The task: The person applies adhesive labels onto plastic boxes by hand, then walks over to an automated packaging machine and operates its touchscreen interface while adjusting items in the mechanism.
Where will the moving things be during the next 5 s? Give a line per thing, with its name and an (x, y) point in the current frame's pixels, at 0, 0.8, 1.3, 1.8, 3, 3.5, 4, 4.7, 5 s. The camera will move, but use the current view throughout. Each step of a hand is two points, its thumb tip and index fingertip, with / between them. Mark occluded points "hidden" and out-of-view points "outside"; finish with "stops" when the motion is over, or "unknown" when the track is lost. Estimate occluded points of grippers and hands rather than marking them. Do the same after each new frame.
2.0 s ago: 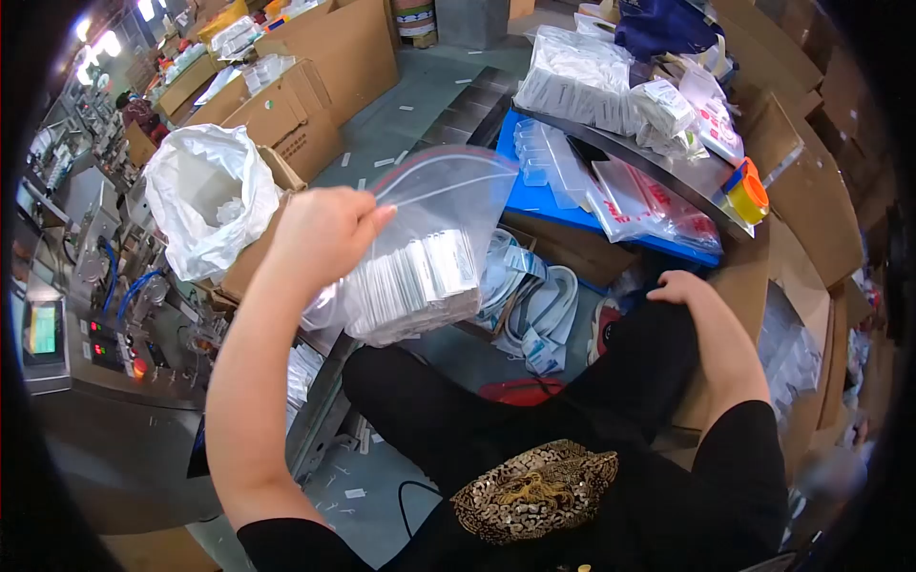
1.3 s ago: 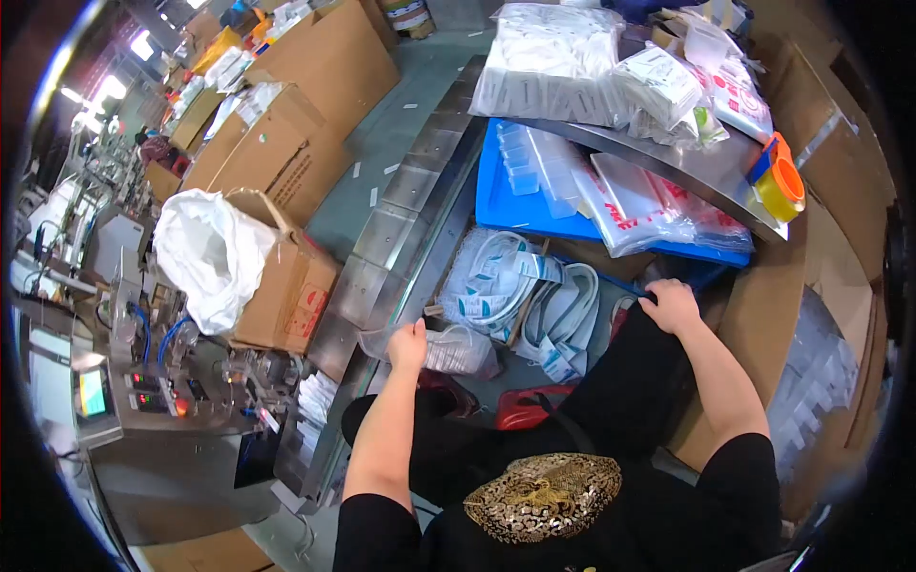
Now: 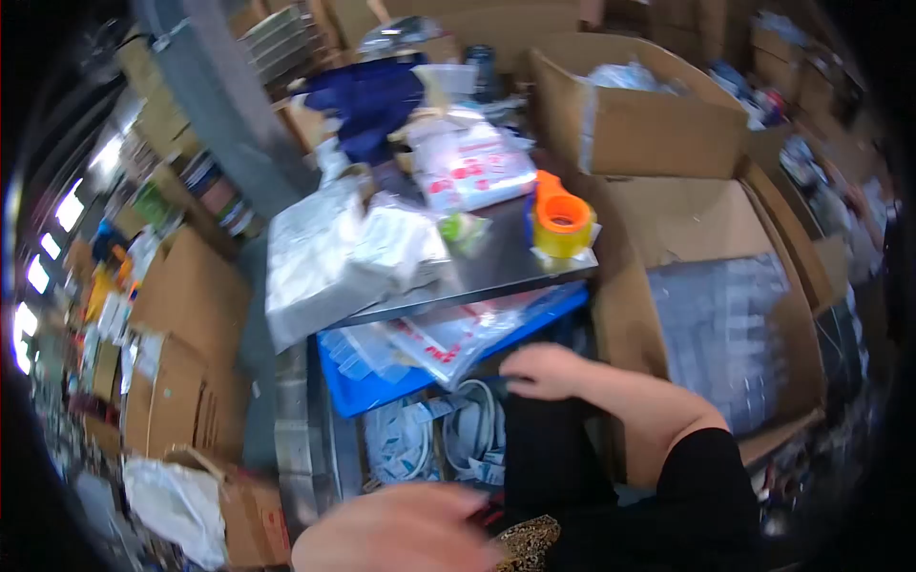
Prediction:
stack of clear plastic boxes: hidden (753, 315) (438, 466) (314, 539) (315, 528) (351, 497) (427, 461) (285, 544) (281, 536)
strip of teal and white labels: (475, 436) (475, 436) (475, 436) hidden (476, 419) (533, 447) (546, 422) (503, 484) (503, 484)
strip of teal and white labels: (401, 440) (401, 440) (401, 440) (401, 440) (401, 440) (401, 440) (401, 440) (393, 445) (388, 457)
left hand: outside (484, 453)/(496, 441) (435, 549)/(480, 484) (350, 571)/(344, 538) (334, 557)/(350, 528) (368, 541)/(393, 498) (434, 503)/(458, 473) (312, 537)/(328, 512) (312, 535)/(328, 511)
right hand: (517, 387)/(508, 373) (775, 307)/(779, 279) (493, 475)/(479, 388) (429, 430)/(426, 425) (418, 405)/(410, 392) (593, 449)/(594, 444) (591, 415)/(582, 404) (403, 458)/(401, 450) (402, 471)/(402, 462)

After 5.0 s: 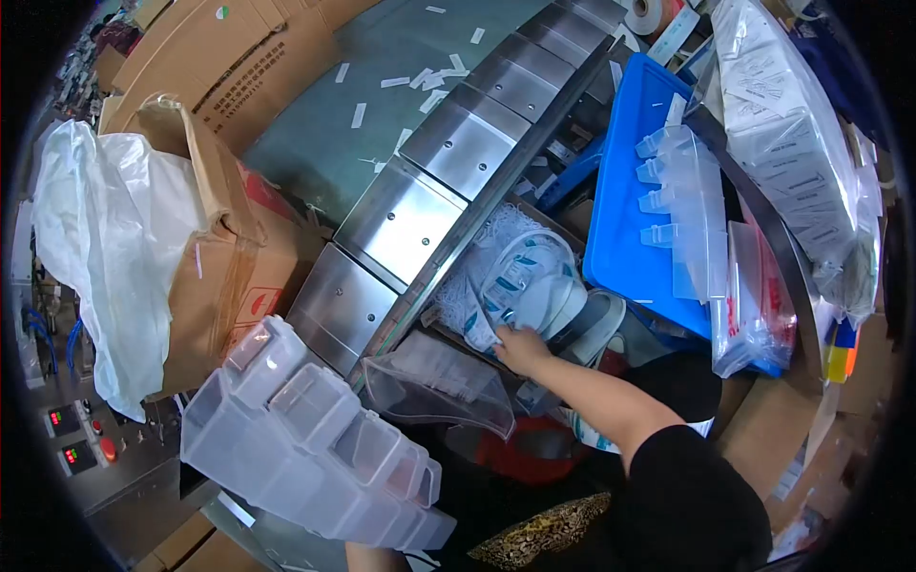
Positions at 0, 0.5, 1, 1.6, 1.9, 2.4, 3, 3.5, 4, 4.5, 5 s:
stack of clear plastic boxes: (308, 450) (358, 438) (561, 462) (677, 429) (686, 414) (430, 510) (370, 484) (512, 427) (643, 430) (652, 437) (634, 448)
strip of teal and white labels: (594, 432) (594, 432) (594, 432) (594, 432) (594, 432) (594, 432) (594, 432) (594, 432) (594, 432) (588, 473) (606, 480)
strip of teal and white labels: (494, 307) (560, 342) (692, 491) (690, 462) (678, 469) (612, 380) (529, 303) (704, 456) (668, 469) (672, 469) (659, 460)
left hand: (416, 502)/(446, 433) (452, 507)/(471, 430) (563, 523)/(581, 448) (649, 496)/(654, 445) (667, 467)/(670, 423) (432, 569)/(481, 510) (421, 540)/(459, 488) (582, 495)/(586, 432) (604, 499)/(608, 446) (630, 502)/(636, 450) (608, 511)/(630, 458)
right hand: (505, 346)/(511, 333) (553, 398)/(549, 366) (739, 460)/(729, 436) (659, 484)/(690, 455) (633, 508)/(659, 479) (617, 420)/(618, 390) (495, 332)/(496, 320) (649, 518)/(668, 500) (666, 496)/(681, 468) (651, 503)/(666, 492) (625, 522)/(643, 504)

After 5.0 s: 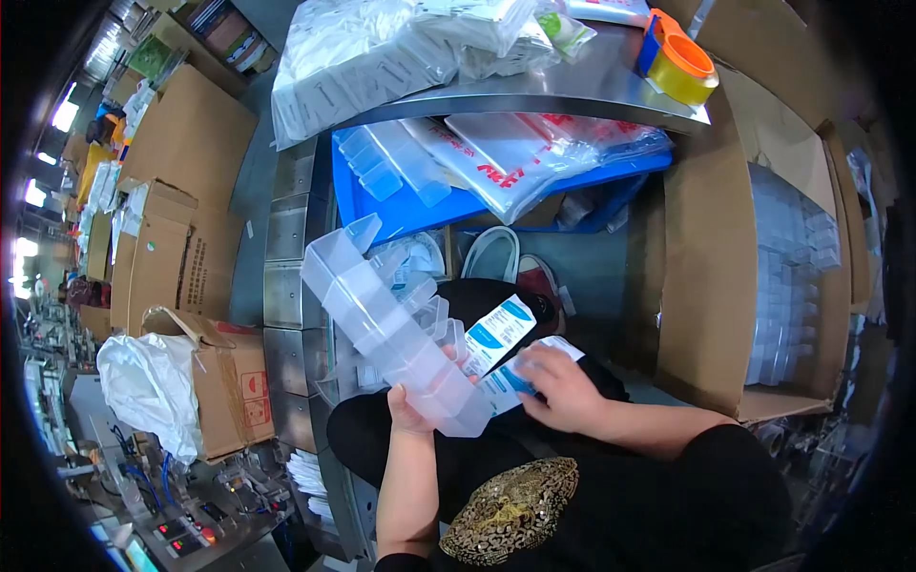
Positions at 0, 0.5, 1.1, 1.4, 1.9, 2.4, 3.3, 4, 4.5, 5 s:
stack of clear plastic boxes: (394, 329) (409, 321) (431, 314) (290, 362) (206, 496) (202, 495) (450, 320) (448, 325) (388, 328) (371, 340)
strip of teal and white labels: (515, 379) (528, 376) (528, 376) (528, 376) (528, 376) (528, 376) (541, 371) (541, 358) (529, 405) (529, 405)
strip of teal and white labels: (497, 332) (498, 334) (520, 327) (493, 308) stops
clear plastic box with label: hidden hidden hidden hidden (315, 525) (311, 527) (502, 393) (507, 394) (500, 387) (489, 390)
left hand: (401, 386)/(437, 341) (415, 371)/(454, 327) (448, 370)/(471, 331) (336, 421)/(348, 363) (258, 493)/(261, 504) (258, 490)/(260, 508) (474, 380)/(481, 338) (478, 375)/(477, 337) (451, 370)/(442, 331) (440, 385)/(433, 342)
right hand: (523, 408)/(517, 381) (528, 351)/(526, 334) (537, 289)/(543, 297) (627, 183)/(619, 194) (400, 537)/(375, 525) unknown

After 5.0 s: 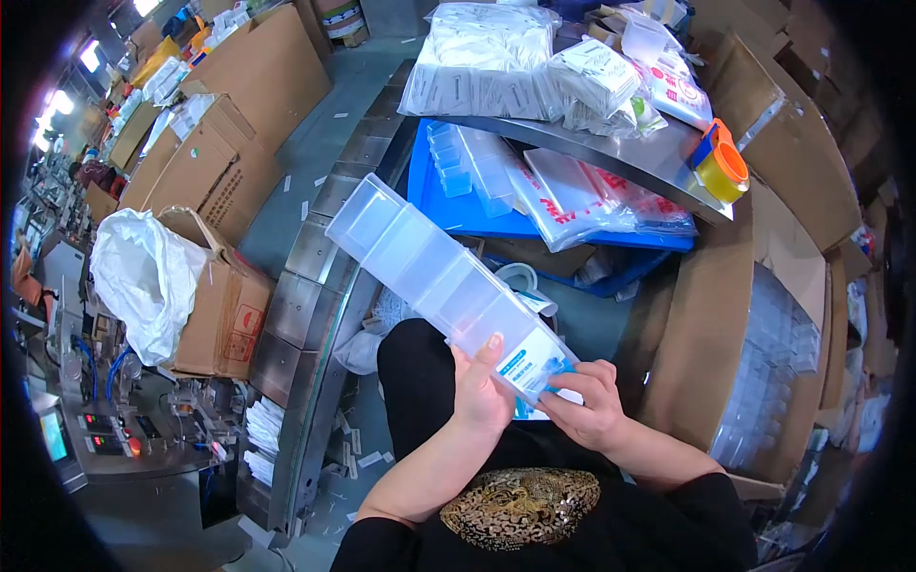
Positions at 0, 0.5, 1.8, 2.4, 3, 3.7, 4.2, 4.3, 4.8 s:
stack of clear plastic boxes: (447, 286) (456, 277) (423, 258) (431, 292) (465, 300) (320, 312) (312, 321) (312, 321) (443, 311)
strip of teal and white labels: (532, 300) (532, 300) (532, 300) (518, 314) (528, 330) (518, 342) stops
clear plastic box with label: (530, 360) (552, 380) hidden hidden hidden hidden hidden hidden hidden
clear plastic box with label: hidden hidden hidden (467, 346) (509, 355) (394, 375) (392, 384) (392, 384) (482, 379)
left hand: (500, 338)/(494, 307) (427, 342)/(466, 277) (423, 337)/(469, 271) (399, 309)/(432, 287) (469, 321)/(482, 305) (342, 318)/(363, 301) (340, 326)/(359, 319) (340, 327)/(363, 318) (409, 333)/(458, 309)
right hand: (546, 410)/(548, 399) (559, 422)/(576, 329) (646, 225)/(649, 169) (523, 337)/(529, 311) (531, 320)/(539, 325) (487, 414)/(481, 399) (458, 433)/(452, 417) (457, 434)/(451, 418) (550, 413)/(568, 379)

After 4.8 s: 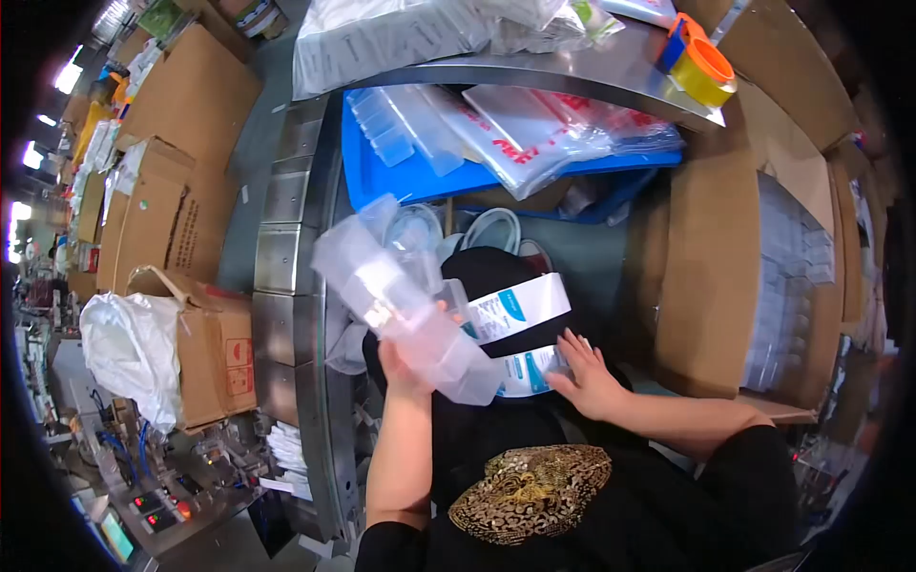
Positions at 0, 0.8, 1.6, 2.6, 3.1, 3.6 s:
stack of clear plastic boxes: (404, 307) (455, 301) (462, 274) (441, 281) (178, 360) (382, 294)
strip of teal and white labels: (527, 372) (545, 333) (515, 373) stops
clear plastic box with label: (465, 372) (520, 361) (531, 322) (524, 333) (584, 296) hidden
left hand: (372, 344)/(421, 298) (442, 338)/(479, 298) (485, 289)/(477, 269) (457, 292)/(472, 263) (172, 393)/(175, 334) (358, 323)/(392, 286)
right hand: (554, 383)/(568, 339) (541, 334)/(561, 329) (600, 346)/(601, 324) (544, 361)/(564, 299) (617, 341)/(614, 243) (533, 306)/(547, 269)

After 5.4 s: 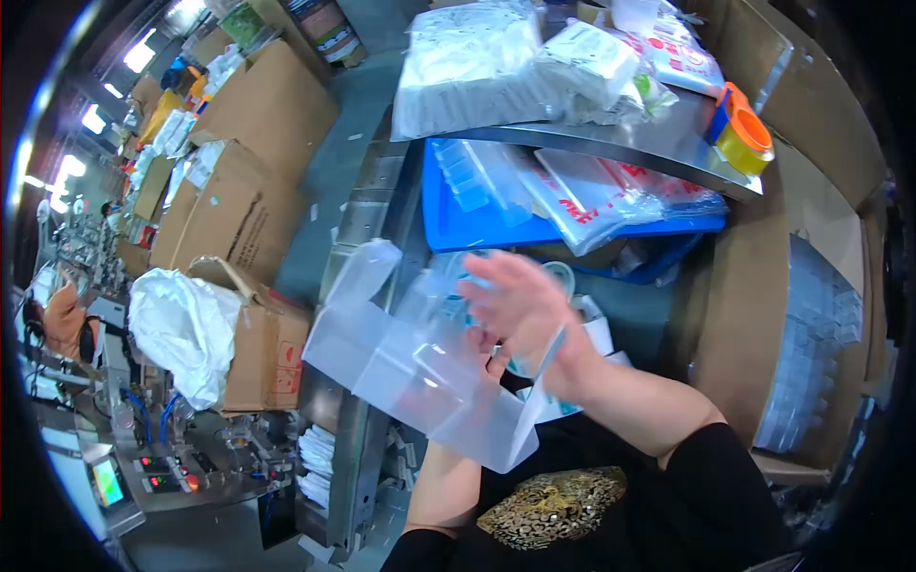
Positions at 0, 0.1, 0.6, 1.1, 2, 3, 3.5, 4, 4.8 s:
stack of clear plastic boxes: (415, 372) (382, 373) (355, 392) (364, 381) (531, 340) (519, 334) (517, 331) (269, 317) (496, 345)
strip of teal and white labels: (590, 332) (590, 332) (590, 332) (590, 332) (590, 332) (590, 332) (590, 332) (590, 332) (554, 345)
clear plastic box with label: (487, 422) (439, 413) (418, 420) (432, 420) (555, 379) (556, 370) (553, 368) (774, 72) hidden
left hand: (429, 368)/(460, 333) (382, 371)/(411, 332) (379, 369)/(392, 363) (365, 381)/(403, 367) (531, 345)/(523, 324) (529, 333)/(523, 327) (527, 334)/(524, 323) (299, 368)/(306, 309) (475, 344)/(487, 318)
right hand: (571, 334)/(497, 254) (556, 304)/(537, 284) (484, 451)/(473, 433) (504, 469)/(484, 421) (606, 346)/(606, 351) (575, 403)/(568, 395) (575, 403)/(568, 384) (797, 151)/(787, 107) (569, 327)/(580, 308)

